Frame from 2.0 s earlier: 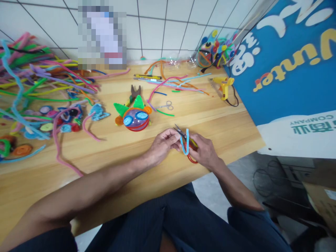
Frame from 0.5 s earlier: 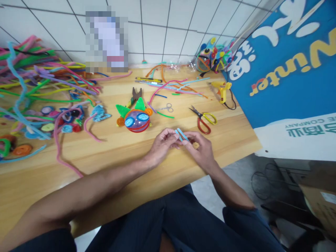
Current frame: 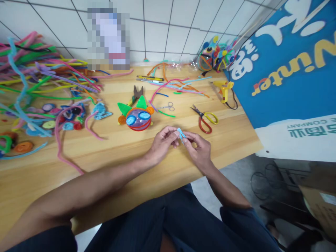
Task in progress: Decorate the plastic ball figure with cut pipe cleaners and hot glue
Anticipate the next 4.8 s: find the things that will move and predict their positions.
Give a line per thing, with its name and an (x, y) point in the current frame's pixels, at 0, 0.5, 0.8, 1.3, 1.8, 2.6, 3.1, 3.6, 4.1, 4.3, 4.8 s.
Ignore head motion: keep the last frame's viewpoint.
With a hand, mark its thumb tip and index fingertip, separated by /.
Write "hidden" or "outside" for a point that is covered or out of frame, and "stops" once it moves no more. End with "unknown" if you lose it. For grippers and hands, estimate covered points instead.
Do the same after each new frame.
short light blue pipe cleaner: (182, 134) (187, 136) (187, 140) (188, 139) (191, 144) (188, 142) (185, 140) (187, 144) (183, 135) (187, 138) (188, 138)
left hand: (181, 133)/(179, 134) (184, 135)/(178, 136) (182, 135)/(178, 137) (185, 137)/(180, 139) (187, 138)/(182, 137) (187, 136)/(182, 137) (186, 136)/(182, 135) (185, 136)/(182, 135) (187, 138)/(184, 135) stops
right hand: (184, 139)/(182, 134) (182, 137)/(183, 134) (182, 140)/(181, 137) (183, 142)/(185, 137) (183, 142)/(186, 134) (186, 136)/(188, 134) (185, 138)/(185, 139) stops

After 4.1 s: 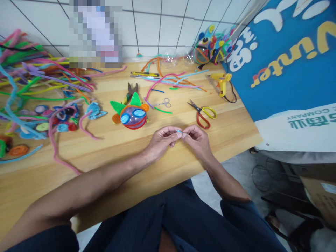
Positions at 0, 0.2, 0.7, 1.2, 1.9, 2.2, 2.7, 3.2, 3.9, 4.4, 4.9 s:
short light blue pipe cleaner: (180, 132) (184, 134) (185, 134) (183, 134) (186, 136) (188, 136) (183, 138) (181, 137) (182, 159) (189, 154) (190, 155)
left hand: (183, 134)/(181, 132) (183, 133)/(181, 131) (183, 134)/(182, 131) (181, 132)/(180, 129) (180, 131)/(177, 129) (181, 133)/(178, 131) (184, 138)/(181, 136) (185, 141)/(183, 138) (192, 154)/(186, 156) (192, 155)/(186, 157) (195, 159)/(191, 160)
right hand: (181, 134)/(183, 135) (181, 135)/(183, 135) (182, 135)/(184, 135) (187, 132)/(184, 132) (183, 143)/(183, 132) (199, 136)/(196, 137) (180, 141)/(179, 141) (181, 142)/(180, 147) (188, 155)/(188, 149) (188, 156)/(192, 151) (195, 150)/(196, 147)

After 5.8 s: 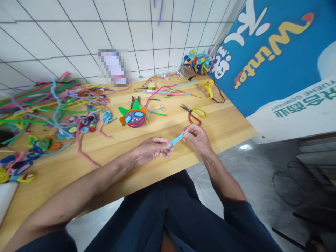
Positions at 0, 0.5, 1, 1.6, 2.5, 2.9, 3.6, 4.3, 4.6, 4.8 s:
short light blue pipe cleaner: (177, 140) (169, 140) (163, 140) (159, 136) (158, 134) (158, 134) (155, 130) stops
yellow hot glue gun: (207, 86) (207, 86) (207, 86) (207, 86) (207, 86) (207, 86) (209, 80) (178, 114) stops
left hand: (173, 145)/(173, 147) (170, 139)/(166, 147) (163, 140)/(164, 145) (158, 136)/(158, 142) (156, 133)/(156, 141) (157, 134)/(156, 141) (153, 128)/(154, 137) stops
right hand: (183, 134)/(185, 134) (171, 139)/(173, 140) (163, 139)/(166, 141) (159, 136)/(163, 137) (162, 139)/(155, 131) (184, 115)/(183, 112) (209, 86)/(209, 86) (173, 119)/(172, 114) (176, 119)/(172, 116) (176, 120)/(173, 117)

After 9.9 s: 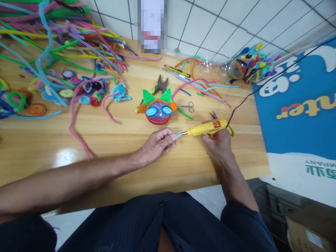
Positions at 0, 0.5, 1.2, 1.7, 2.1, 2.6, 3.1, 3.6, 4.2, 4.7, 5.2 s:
short light blue pipe cleaner: (178, 135) (179, 135) (178, 134) (177, 134) (174, 139) (176, 149) (175, 155) (175, 163) (194, 152) (205, 86) (187, 87)
yellow hot glue gun: (208, 127) (209, 127) (208, 126) (211, 125) (257, 108) (252, 110) (253, 112) stops
left hand: (179, 136)/(174, 143) (179, 136)/(174, 143) (179, 135)/(174, 142) (179, 135)/(173, 141) (180, 136)/(174, 142) (183, 143)/(177, 147) (185, 147)/(173, 152) (182, 154)/(168, 161) (178, 149)/(182, 153) (160, 121)/(143, 94) (160, 126)/(157, 106)
right hand: (203, 133)/(200, 125) (205, 132)/(202, 125) (203, 131)/(202, 131) (204, 131)/(204, 132) (242, 113)/(248, 112) (243, 115)/(254, 113) (189, 148)/(184, 149) (179, 156)/(171, 159) (190, 143)/(185, 145) (188, 92)/(193, 92) (173, 97)/(179, 95)

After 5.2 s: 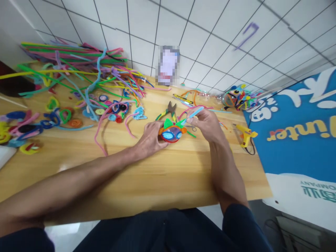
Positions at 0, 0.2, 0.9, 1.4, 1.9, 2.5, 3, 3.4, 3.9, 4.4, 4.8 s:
short light blue pipe cleaner: (194, 114) (190, 117) (183, 120) stops
right hand: (184, 120)/(188, 118) (181, 123)/(185, 122) (176, 125)/(178, 125) stops

